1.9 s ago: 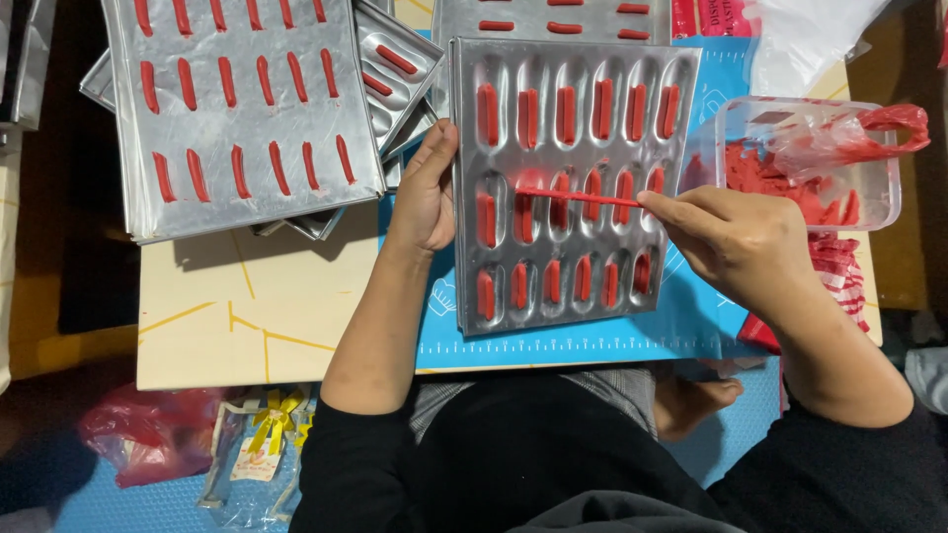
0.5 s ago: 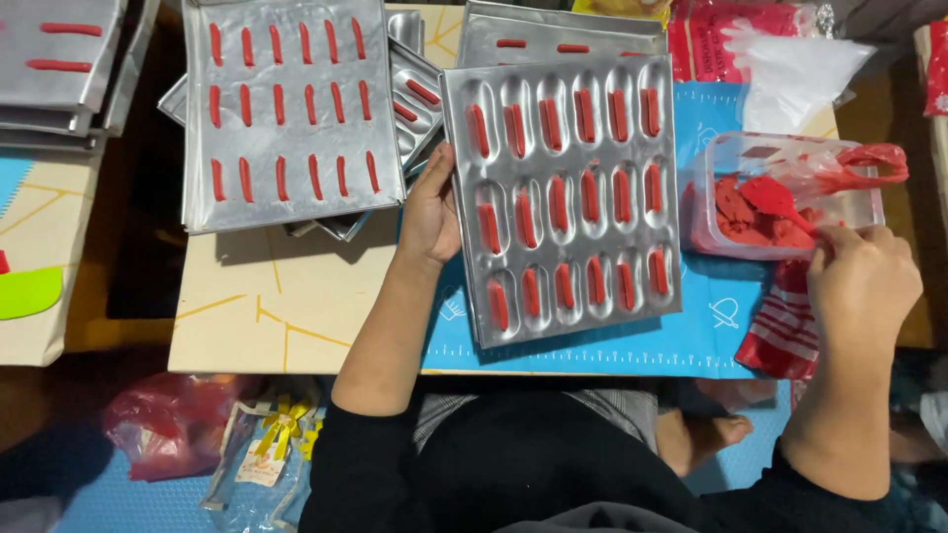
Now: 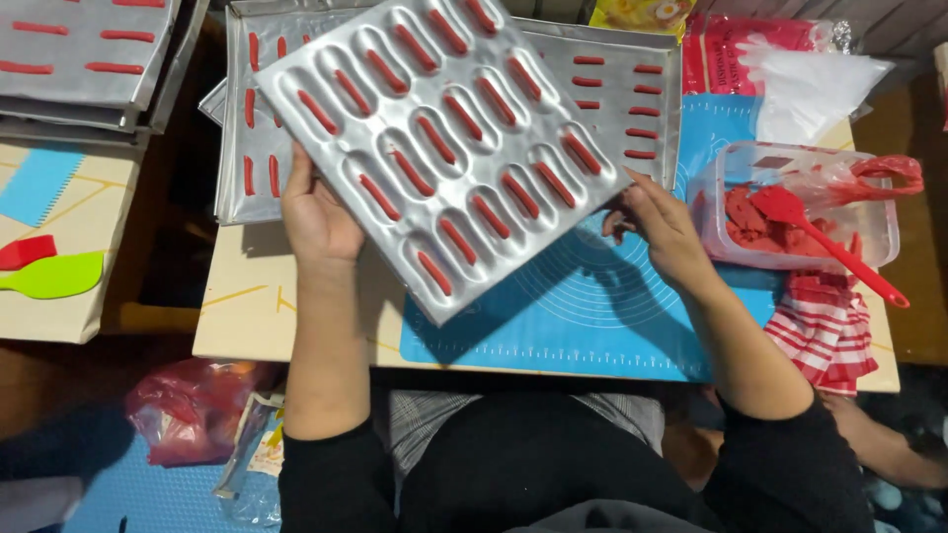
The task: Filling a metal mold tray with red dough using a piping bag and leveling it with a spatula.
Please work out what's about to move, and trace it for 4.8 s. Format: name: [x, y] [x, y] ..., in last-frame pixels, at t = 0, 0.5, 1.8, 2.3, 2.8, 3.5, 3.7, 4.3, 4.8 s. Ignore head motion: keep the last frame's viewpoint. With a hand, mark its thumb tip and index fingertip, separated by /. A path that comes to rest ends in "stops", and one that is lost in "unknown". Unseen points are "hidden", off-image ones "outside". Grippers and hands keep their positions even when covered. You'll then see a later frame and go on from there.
metal mold tray with oval cavities: [441, 148] [402, 138] [587, 75] [597, 66] [591, 82] [577, 107] [581, 104] [588, 102] [576, 108]
clear plastic container of red dough: [797, 207] [797, 207] [797, 207] [797, 207] [797, 207] [797, 207] [797, 207] [797, 207] [809, 223]
left hand: [288, 149]/[320, 135] [255, 147]/[290, 136] [485, 188]/[458, 142] [348, 240]/[336, 230] [345, 222]/[346, 223] [523, 211]/[509, 190] [544, 209]/[529, 184] [540, 219]/[530, 193] [517, 226]/[521, 195]
right hand: [636, 189]/[613, 164] [590, 146]/[571, 154] [725, 153]/[714, 138] [733, 141]/[720, 127] [728, 142]/[713, 126] [725, 137]/[695, 129] [718, 135]/[703, 125] [927, 232]/[940, 221] [913, 256]/[899, 256]

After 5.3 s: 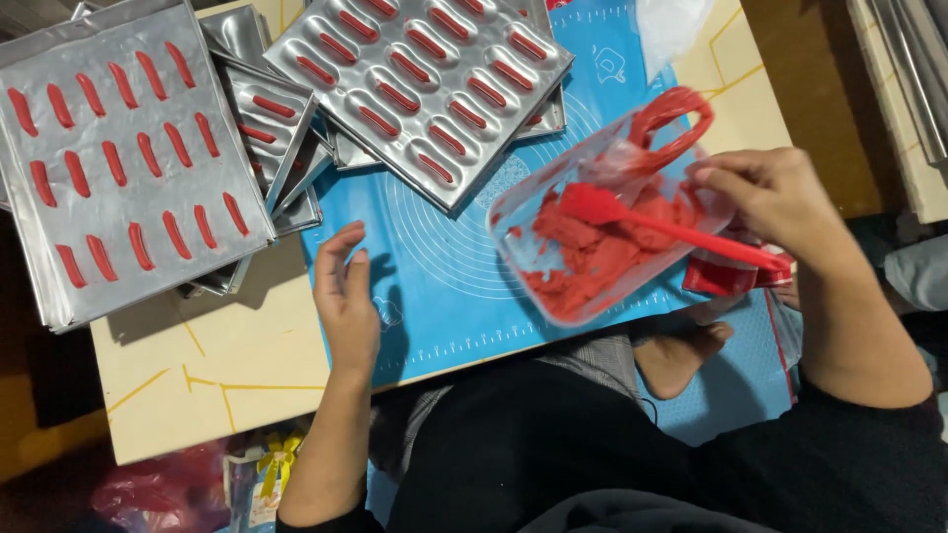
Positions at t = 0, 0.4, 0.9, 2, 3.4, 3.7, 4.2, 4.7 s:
red silicone spatula: [670, 231] [556, 278] stops
clear plastic container of red dough: [607, 222] [531, 269] [521, 277] stops
plastic piping bag with red dough: [652, 141] [567, 159] [545, 170] [511, 90] [502, 189] [523, 192] [500, 213] [462, 206]
left hand: [362, 258]/[364, 236] [564, 220]/[568, 174] [553, 118]/[553, 118] [514, 133]/[504, 131] [516, 157]/[517, 153] [518, 200]/[518, 179] [502, 187]/[507, 180] [462, 190]/[476, 192]
right hand: [707, 177]/[696, 173] [612, 195]/[602, 199] [566, 148]/[573, 136] [539, 97]/[536, 97] [537, 146]/[541, 153] [551, 150]/[553, 160] [538, 179]/[532, 157] [526, 213]/[515, 200]

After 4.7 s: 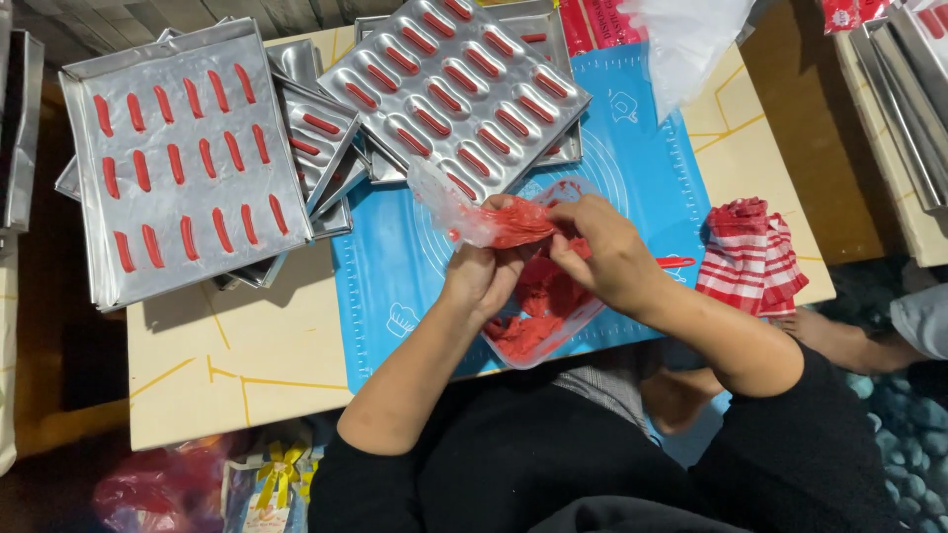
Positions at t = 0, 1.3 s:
plastic piping bag with red dough: [492, 221] [505, 193]
right hand: [553, 228]/[544, 215] [567, 193]/[569, 204]

